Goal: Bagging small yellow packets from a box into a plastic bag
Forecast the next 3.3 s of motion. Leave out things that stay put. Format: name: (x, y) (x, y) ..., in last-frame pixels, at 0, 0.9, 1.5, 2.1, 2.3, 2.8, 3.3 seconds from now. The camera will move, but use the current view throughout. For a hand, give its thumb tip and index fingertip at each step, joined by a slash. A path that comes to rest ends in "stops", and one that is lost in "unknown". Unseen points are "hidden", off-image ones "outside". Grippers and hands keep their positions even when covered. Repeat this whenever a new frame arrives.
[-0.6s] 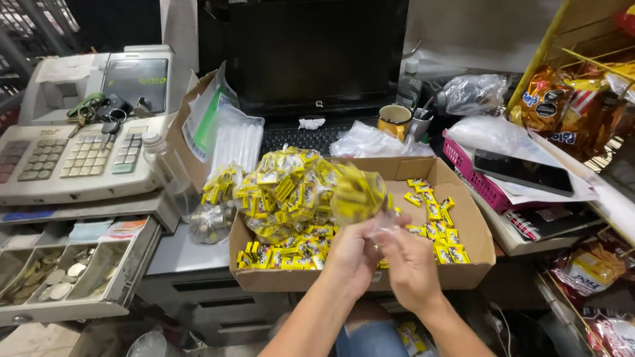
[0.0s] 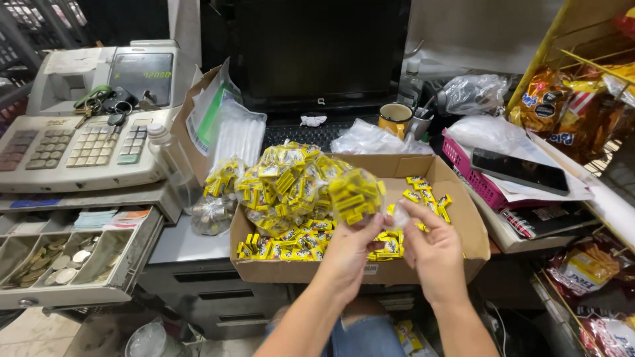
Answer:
small clear plastic bag of yellow packets: (358, 198) (402, 240) (394, 234) (381, 236) (380, 232) (384, 234) (432, 242)
left hand: (382, 217)/(383, 218) (397, 201)/(400, 205) (390, 204)/(399, 201) (377, 208)/(373, 208) (380, 206)/(379, 207) (393, 202)/(391, 202) (413, 220)/(417, 221)
right hand: (403, 220)/(399, 203) (406, 202)/(400, 197) (399, 203)/(423, 190) (387, 209)/(400, 199) (386, 208)/(388, 205) (397, 205)/(392, 206) (434, 206)/(433, 197)

